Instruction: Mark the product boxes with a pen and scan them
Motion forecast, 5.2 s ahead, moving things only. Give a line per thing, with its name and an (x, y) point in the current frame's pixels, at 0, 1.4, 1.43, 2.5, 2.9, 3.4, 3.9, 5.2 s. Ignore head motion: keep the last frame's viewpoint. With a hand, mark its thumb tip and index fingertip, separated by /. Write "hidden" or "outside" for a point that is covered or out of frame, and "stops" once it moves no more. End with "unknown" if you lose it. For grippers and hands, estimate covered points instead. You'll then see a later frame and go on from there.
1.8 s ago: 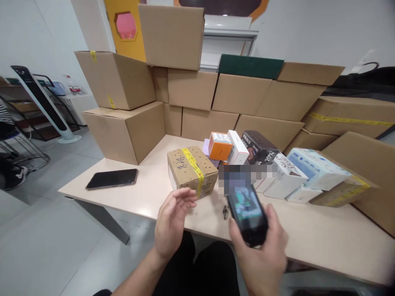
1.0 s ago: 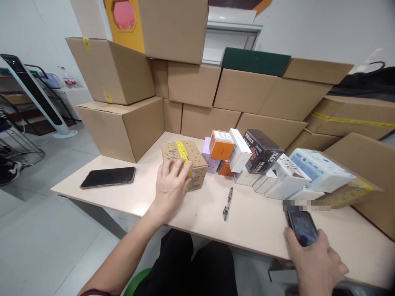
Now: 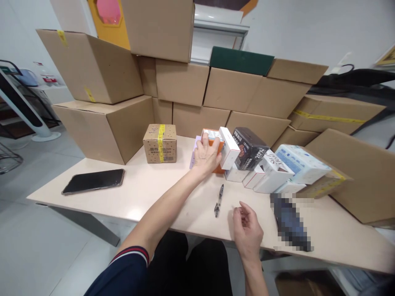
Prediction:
orange box with colorful printed faces: (213, 141) (187, 188) (187, 187) (192, 184) (191, 188) (191, 189) (189, 183) (186, 178)
black pen: (219, 201) (219, 201) (219, 201) (219, 201) (219, 201) (219, 201) (219, 200) (207, 176)
left hand: (218, 153)/(217, 140) (178, 199)/(175, 180) (179, 201)/(176, 180) (178, 189)/(177, 179) (176, 186)/(172, 180) (191, 206)/(186, 180) (184, 196)/(185, 178) (183, 194)/(188, 187)
right hand: (236, 209)/(239, 204) (199, 210)/(200, 193) (199, 210)/(200, 194) (194, 203)/(206, 183) (194, 202)/(205, 187) (210, 201)/(211, 190) (226, 200)/(218, 201) (193, 176)/(193, 182)

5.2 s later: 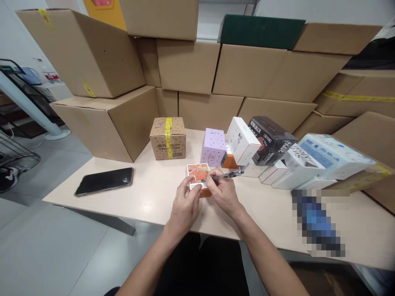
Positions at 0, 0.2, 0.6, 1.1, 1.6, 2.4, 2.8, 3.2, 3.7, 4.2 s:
black handheld scanner: (317, 221) (317, 221) (317, 221) (317, 221) (317, 221) (295, 229) (216, 212) (208, 211) (212, 213) (211, 212)
orange box with colorful printed faces: (199, 178) (199, 178) (199, 178) (201, 180) (200, 181) (199, 171) stops
black pen: (223, 176) (222, 176) (222, 176) (240, 189) (233, 194) stops
left hand: (196, 194)/(202, 186) (196, 193)/(202, 186) (196, 194)/(202, 186) (196, 193)/(201, 187) (194, 194)/(201, 185) (200, 211)/(204, 210) (197, 194)/(217, 192) (193, 191)/(214, 186) (194, 190)/(220, 190) (195, 193)/(217, 189)
right hand: (207, 176)/(207, 182) (207, 177)/(207, 182) (207, 176)/(207, 182) (234, 183)/(227, 175) (250, 195)/(246, 180) (285, 234)/(315, 230) (211, 229)/(238, 212) (200, 226)/(225, 213) stops

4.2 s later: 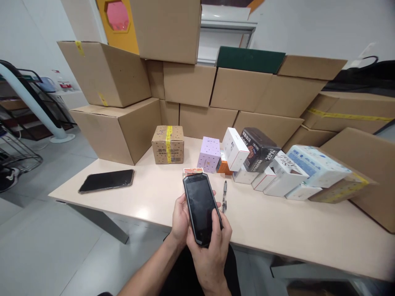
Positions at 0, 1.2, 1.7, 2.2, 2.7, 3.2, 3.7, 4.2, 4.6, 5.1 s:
black handheld scanner: (202, 208) (227, 212) (300, 237) (298, 227) (300, 229) stops
orange box with colorful printed faces: (193, 171) (193, 171) (194, 178) (180, 176) (168, 123) (171, 128) stops
purple patterned box: (210, 154) (210, 154) (210, 154) (210, 154) (210, 154) (211, 151) (203, 171) (203, 180) stops
left hand: (189, 192)/(209, 189) (195, 201)/(206, 191) (208, 194)/(209, 181) (187, 185)/(191, 174) (177, 130)/(178, 121) (221, 160)/(212, 150) (211, 191)/(204, 173) (187, 192)/(192, 178) (188, 198)/(190, 183) (184, 192)/(189, 179)
right hand: (193, 224)/(215, 210) (217, 229)/(248, 218) (287, 240)/(318, 237) (285, 231)/(307, 232) (283, 231)/(305, 231) (247, 216)/(253, 207) (237, 210)/(237, 204) (205, 197)/(214, 182) (212, 197)/(219, 188) (218, 193)/(216, 188)

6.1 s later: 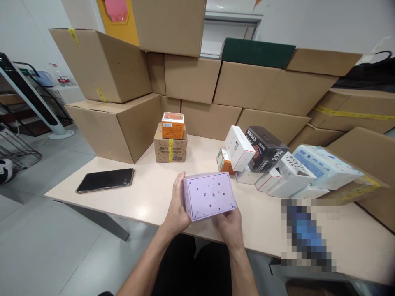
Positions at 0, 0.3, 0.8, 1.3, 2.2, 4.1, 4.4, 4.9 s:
black handheld scanner: (307, 234) (307, 234) (307, 234) (307, 234) (307, 234) hidden (304, 230) (294, 236)
black pen: hidden hidden hidden (242, 198) (241, 221) (241, 207) stops
purple patterned box: (209, 196) (210, 193) (211, 192) (211, 193) (209, 190) (204, 179) (204, 179) (221, 171)
left hand: (204, 209)/(183, 173) (204, 203)/(185, 171) (204, 204)/(186, 172) (203, 203)/(186, 172) (203, 202)/(186, 172) (188, 201)/(179, 171) (187, 200)/(179, 172) (172, 192)/(164, 178)
right hand: (214, 202)/(216, 189) (214, 202)/(217, 189) (227, 198)/(232, 187) (243, 197)/(239, 192) (216, 206)/(211, 199) unknown

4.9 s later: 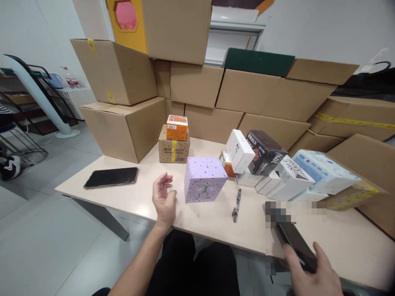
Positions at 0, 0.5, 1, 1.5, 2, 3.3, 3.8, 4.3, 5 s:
black handheld scanner: (293, 238) (234, 213) (209, 198) (209, 197) (207, 196) (297, 240) hidden hidden (312, 234)
purple patterned box: (206, 179) (206, 179) (206, 179) (206, 179) (206, 179) (206, 179) (192, 172) (180, 165) (171, 160)
left hand: (175, 190)/(167, 176) (194, 193)/(218, 186) (189, 170)/(219, 171) (190, 173)/(216, 173) (189, 173)/(213, 172) (185, 188)/(170, 164) unknown
right hand: (286, 242)/(313, 244) (221, 234)/(261, 214) (198, 219)/(227, 201) (197, 217)/(227, 198) (192, 217)/(224, 197) (278, 241)/(323, 242) unknown

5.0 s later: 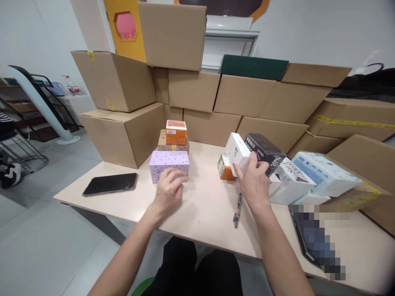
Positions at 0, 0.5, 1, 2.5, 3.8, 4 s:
black pen: (238, 210) (238, 210) (238, 210) (238, 210) (246, 204) (265, 202)
long white box with red lettering: (239, 154) (224, 175) (212, 190) (210, 193) (207, 185) (216, 188)
left hand: (179, 181)/(189, 179) (185, 189)/(189, 177) (181, 191)/(186, 177) (187, 196)/(181, 178) (199, 195)/(191, 179) (206, 196)/(207, 181)
right hand: (237, 164)/(252, 153) (245, 191)/(251, 177) unknown

